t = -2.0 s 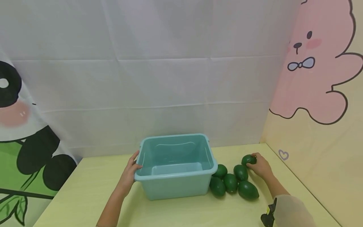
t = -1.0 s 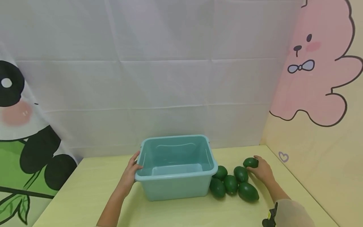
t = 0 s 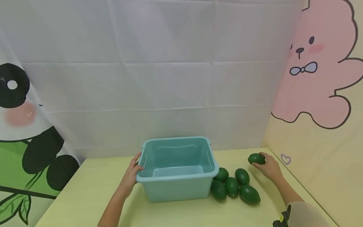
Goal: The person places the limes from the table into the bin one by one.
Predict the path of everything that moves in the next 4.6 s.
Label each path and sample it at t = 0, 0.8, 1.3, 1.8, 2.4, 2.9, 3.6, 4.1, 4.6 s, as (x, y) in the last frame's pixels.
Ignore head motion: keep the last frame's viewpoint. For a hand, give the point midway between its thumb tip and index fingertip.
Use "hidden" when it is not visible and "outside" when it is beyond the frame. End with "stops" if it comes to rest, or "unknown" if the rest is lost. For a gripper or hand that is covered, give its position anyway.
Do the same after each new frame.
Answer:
green lime: (256, 159) (257, 153) (254, 151) (252, 148) (251, 145) (249, 142) (243, 140) (240, 138) (237, 136)
right hand: (250, 158) (251, 152) (248, 149) (246, 146) (245, 143) (242, 141) (237, 139) (234, 137) (232, 135)

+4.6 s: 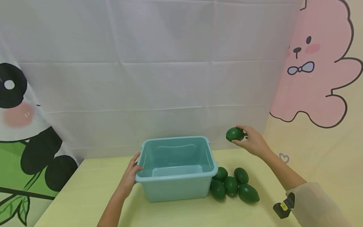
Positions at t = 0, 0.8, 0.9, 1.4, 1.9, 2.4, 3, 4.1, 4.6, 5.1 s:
green lime: (235, 135) (230, 134) (229, 134) (224, 135) (220, 136) (214, 138) (206, 142) (192, 148) (187, 152) (186, 154)
right hand: (230, 134) (225, 134) (224, 134) (219, 134) (214, 135) (208, 138) (200, 141) (186, 147) (181, 151) (179, 153)

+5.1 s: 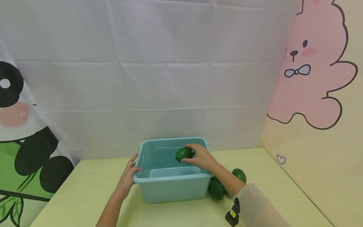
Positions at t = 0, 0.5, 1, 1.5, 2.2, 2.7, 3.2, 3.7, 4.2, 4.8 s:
green lime: (184, 154) (185, 173) stops
right hand: (178, 154) (179, 154) (182, 152) (189, 148) (202, 146) (211, 148) (222, 153) (230, 159) (232, 166) (231, 170)

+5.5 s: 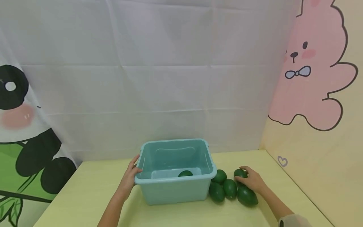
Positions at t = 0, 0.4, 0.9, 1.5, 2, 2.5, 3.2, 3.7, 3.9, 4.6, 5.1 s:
green lime: (240, 177) (243, 170) (241, 160) (240, 152) (232, 146) (226, 144) (219, 144) (214, 144) (212, 144) (206, 146) (201, 147)
right hand: (232, 172) (233, 165) (232, 155) (230, 147) (223, 141) (217, 139) (210, 139) (205, 140) (202, 140) (197, 141) (191, 142)

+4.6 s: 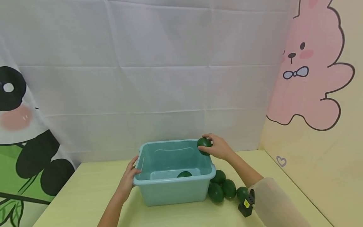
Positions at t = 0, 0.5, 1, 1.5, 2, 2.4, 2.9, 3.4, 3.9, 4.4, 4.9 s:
green lime: (205, 146) (199, 148) (194, 149) (188, 153) (183, 156) (181, 157) (162, 172) stops
right hand: (195, 142) (190, 143) (185, 145) (179, 149) (175, 152) (173, 154) (173, 152) (176, 151) (181, 147) (191, 141) (206, 143)

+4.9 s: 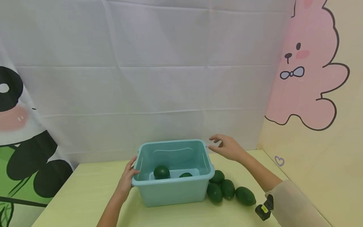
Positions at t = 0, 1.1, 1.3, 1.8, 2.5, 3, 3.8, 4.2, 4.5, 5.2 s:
green lime: (245, 196) (245, 196) (245, 196) (245, 196) (245, 198) (247, 195) (249, 186) (248, 181) (247, 178) (241, 170)
right hand: (204, 144) (221, 171) (224, 176) (232, 188) (234, 194) (236, 191) (237, 183) (237, 178) (235, 176) (230, 169)

